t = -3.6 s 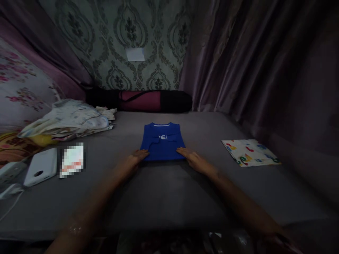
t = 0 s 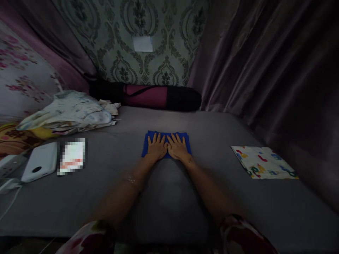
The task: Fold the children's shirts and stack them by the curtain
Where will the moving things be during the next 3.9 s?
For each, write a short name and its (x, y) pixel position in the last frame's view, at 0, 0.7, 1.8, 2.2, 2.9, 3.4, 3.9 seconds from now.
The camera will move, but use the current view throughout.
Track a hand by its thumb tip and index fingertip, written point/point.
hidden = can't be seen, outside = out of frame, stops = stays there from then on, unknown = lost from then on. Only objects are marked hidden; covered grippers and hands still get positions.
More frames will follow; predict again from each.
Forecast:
left hand: (167, 144)/(164, 137) (169, 141)/(165, 135) (154, 135)/(152, 131) (153, 138)/(153, 133) (144, 134)/(147, 129) (141, 132)/(145, 129) (140, 132)/(144, 128)
right hand: (168, 145)/(167, 137) (172, 141)/(173, 134) (176, 137)/(180, 132) (174, 140)/(179, 134) (165, 140)/(169, 134) (153, 142)/(157, 135) (141, 142)/(146, 134)

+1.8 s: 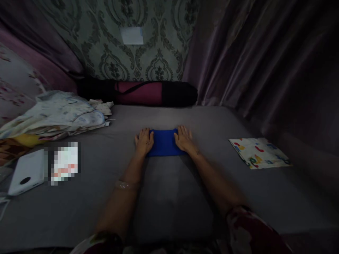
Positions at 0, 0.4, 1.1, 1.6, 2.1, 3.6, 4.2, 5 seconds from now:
blue children's T-shirt: (164, 143) (164, 143) (164, 143) (164, 143) (164, 143) (164, 143) (166, 143) (174, 138)
left hand: (152, 134)/(149, 129) (150, 137)/(150, 131) (141, 133)/(144, 128) (138, 131)/(142, 127) (137, 131)/(141, 127) (157, 135)/(154, 132) (154, 134)/(153, 132) (157, 130)/(155, 126)
right hand: (175, 134)/(178, 128) (173, 137)/(177, 130) (163, 138)/(167, 131) (151, 140)/(154, 133) (139, 141)/(143, 133) (174, 134)/(176, 130) (182, 133)/(178, 129) (195, 132)/(190, 130)

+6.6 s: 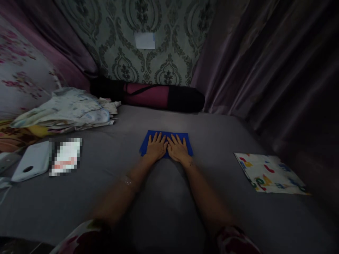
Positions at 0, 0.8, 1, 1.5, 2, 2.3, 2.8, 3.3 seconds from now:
left hand: (167, 143)/(165, 136) (168, 142)/(165, 134) (165, 139)/(162, 131) (162, 138)/(157, 130) (161, 139)/(158, 132) (148, 132)/(149, 128) (139, 131)/(142, 127) (144, 132)/(146, 127)
right hand: (169, 145)/(167, 137) (171, 142)/(171, 135) (174, 140)/(176, 132) (177, 138)/(182, 132) (174, 139)/(179, 133) (164, 139)/(167, 133) (152, 136)/(156, 129) (145, 138)/(149, 132)

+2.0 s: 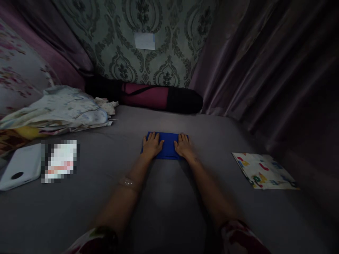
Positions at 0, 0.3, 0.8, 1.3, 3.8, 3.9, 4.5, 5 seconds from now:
blue children's T-shirt: (168, 145) (168, 145) (168, 145) (168, 145) hidden (235, 160) (279, 172) (274, 173)
left hand: (162, 140)/(159, 133) (149, 133)/(149, 128) (139, 132)/(142, 127) (144, 133)/(146, 127) unknown
right hand: (175, 140)/(179, 134) (165, 140)/(168, 134) (153, 137)/(156, 130) (146, 139)/(149, 132) unknown

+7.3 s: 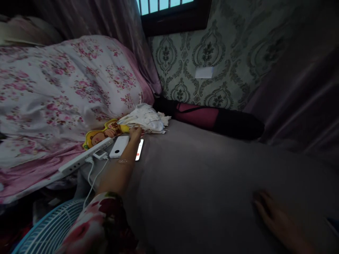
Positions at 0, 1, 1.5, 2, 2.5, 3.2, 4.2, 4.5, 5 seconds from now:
white baby shirt with blue trim: (143, 117) (145, 116) (161, 118) (204, 139) (211, 148) (241, 170) (227, 170) (221, 166) (232, 148)
left hand: (143, 129)/(143, 128) (138, 119)/(135, 119) (163, 101)/(163, 99) (210, 114)/(209, 101) (226, 131)/(226, 106) (215, 144)/(209, 145) (215, 136)/(207, 134) (217, 136)/(206, 136) (214, 126)/(208, 125)
right hand: (255, 202)/(253, 193) (227, 192)/(225, 182) (227, 192)/(225, 183) (229, 189)/(224, 179) (223, 157)/(224, 154) (298, 146)/(290, 146) (281, 158)/(269, 155) (277, 158)/(270, 159) (285, 138)/(276, 139)

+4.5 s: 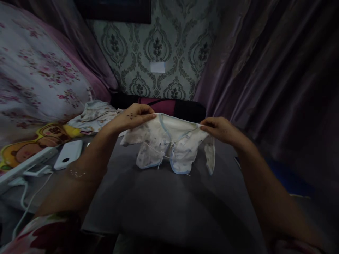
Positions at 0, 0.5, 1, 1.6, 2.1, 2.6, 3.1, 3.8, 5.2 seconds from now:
white baby shirt with blue trim: (171, 141) (178, 126) (178, 137) (177, 130) (176, 138) (169, 179) (170, 170) (171, 154) (171, 149)
left hand: (160, 117)/(155, 119) (161, 110)/(157, 111) (165, 112)/(161, 115) (159, 108)/(160, 110) (142, 110)/(143, 107) (155, 140)/(151, 146) (158, 138)/(156, 143) (161, 129)/(160, 132) (141, 134)/(138, 138)
right hand: (200, 126)/(199, 128) (203, 112)/(201, 114) (200, 115)/(199, 119) (204, 115)/(201, 114) (220, 126)/(216, 123) (190, 147)/(190, 152) (187, 145)/(188, 148) (185, 135)/(186, 136) (209, 142)/(209, 138)

